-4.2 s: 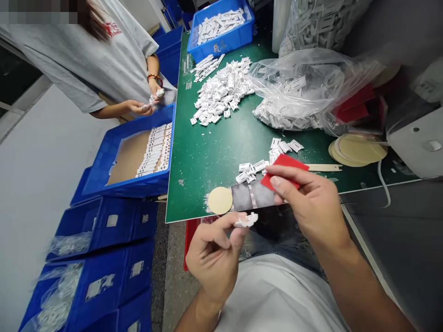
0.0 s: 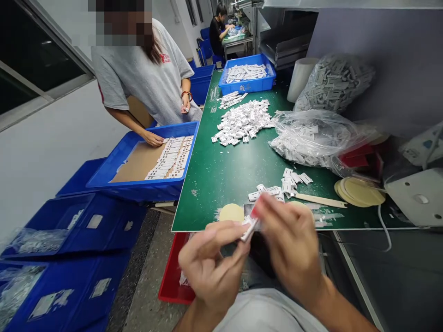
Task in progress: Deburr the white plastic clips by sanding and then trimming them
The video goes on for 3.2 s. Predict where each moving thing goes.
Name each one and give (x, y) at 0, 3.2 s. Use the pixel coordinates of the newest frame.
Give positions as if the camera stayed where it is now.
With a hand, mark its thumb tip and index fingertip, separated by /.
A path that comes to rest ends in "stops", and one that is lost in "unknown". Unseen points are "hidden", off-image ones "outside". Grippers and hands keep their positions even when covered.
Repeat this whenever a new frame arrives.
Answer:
red-backed sanding pad: (260, 208) (320, 277)
right hand: (273, 233)/(255, 212) (307, 274)/(291, 238)

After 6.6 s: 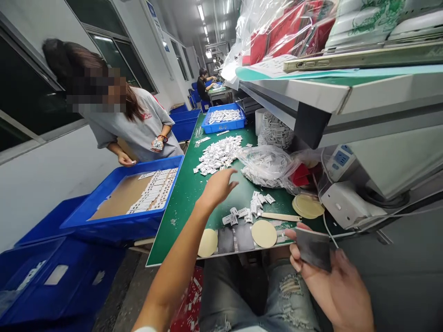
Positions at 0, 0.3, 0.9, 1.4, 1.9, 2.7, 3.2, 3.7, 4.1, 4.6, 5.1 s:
red-backed sanding pad: (313, 249) (294, 238) (231, 246) (213, 238) (219, 228) (226, 214) (225, 228) (230, 223) (221, 237) (234, 255) (282, 231)
white plastic clip: hidden hidden (220, 240) (198, 241) (196, 245) (204, 253) (202, 253) (203, 254) (206, 244) (215, 238) (246, 225)
left hand: (244, 184)/(244, 176) (230, 222)/(233, 216) (215, 234)/(223, 230) (205, 242)/(190, 224) (196, 247)/(199, 239) (200, 250)/(203, 248) (197, 262)/(199, 256) (199, 262)/(201, 260) (202, 237)/(206, 237) (213, 245)/(191, 220) (246, 231)/(248, 228)
right hand: (330, 241)/(301, 227) (306, 236)/(291, 219) (238, 255)/(225, 244) (225, 243)/(205, 230) unknown

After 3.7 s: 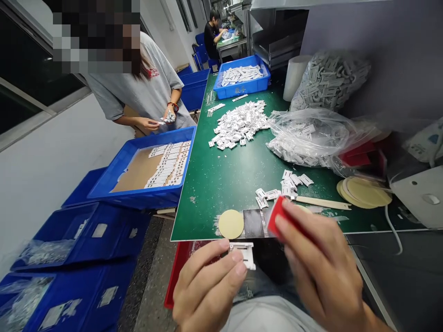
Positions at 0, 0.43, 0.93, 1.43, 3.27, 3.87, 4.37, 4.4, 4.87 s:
red-backed sanding pad: (279, 218) (266, 235) (294, 268) (349, 228) (275, 259) (288, 207) (295, 220) (293, 234) (293, 228)
white plastic clip: (242, 255) (244, 242) (255, 234) (317, 229) hidden hidden hidden hidden hidden
white plastic clip: hidden hidden hidden hidden hidden (251, 256) (253, 264) (253, 264) (255, 273)
left hand: (237, 263)/(243, 268) (240, 234)/(241, 230) (251, 239)/(222, 210) (309, 233)/(336, 243) (253, 246)/(256, 231) (248, 260)/(227, 254) unknown
right hand: (286, 237)/(266, 216) (275, 250)/(255, 244) (291, 259)/(285, 257) (340, 240)/(331, 214) (296, 273)/(268, 264) (294, 240)/(275, 221) (300, 246)/(277, 225) (300, 251)/(275, 229) (300, 251)/(277, 233)

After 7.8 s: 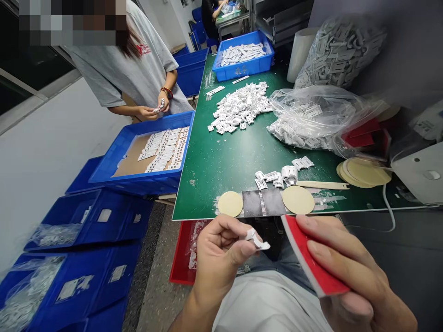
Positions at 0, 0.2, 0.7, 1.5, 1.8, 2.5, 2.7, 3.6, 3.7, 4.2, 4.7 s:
red-backed sanding pad: hidden (284, 245) (297, 210) (315, 205) (352, 220) (375, 202) (351, 199) (287, 181) (285, 215) (309, 229) (324, 184)
white plastic clip: (257, 241) (257, 247) (245, 220) (298, 227) hidden hidden hidden hidden hidden hidden hidden
white plastic clip: hidden hidden hidden hidden hidden (286, 169) (274, 170) (262, 211) (264, 220) (254, 211) (267, 232)
left hand: (251, 244)/(241, 235) (257, 253)/(246, 244) (247, 226)/(246, 213) (289, 219)/(293, 216) (303, 130)/(311, 110) (295, 168)/(290, 163) (277, 169)/(264, 160) (260, 223)/(233, 216) (259, 226)/(234, 222) (252, 206)/(250, 203) (266, 229)/(264, 220)

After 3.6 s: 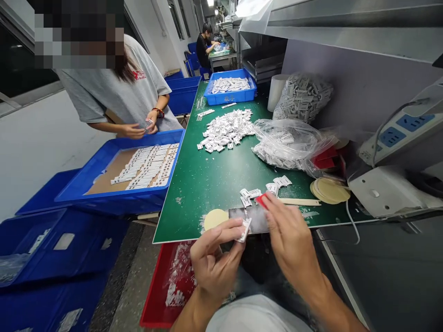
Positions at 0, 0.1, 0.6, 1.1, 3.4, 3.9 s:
red-backed sanding pad: (265, 201) (264, 233) (282, 245) (292, 205) (263, 219) (281, 260)
white plastic clip: (244, 230) (246, 238) (237, 230) (247, 250) (240, 264) hidden
left hand: (243, 242)/(217, 235) (242, 245)/(217, 241) (235, 225)/(234, 223) (246, 247)/(246, 239) (222, 301)/(199, 298) unknown
right hand: (269, 235)/(258, 211) (270, 233)/(260, 208) (283, 265)/(280, 237) (289, 246)/(278, 232) (271, 240)/(256, 216) (281, 286)/(269, 255)

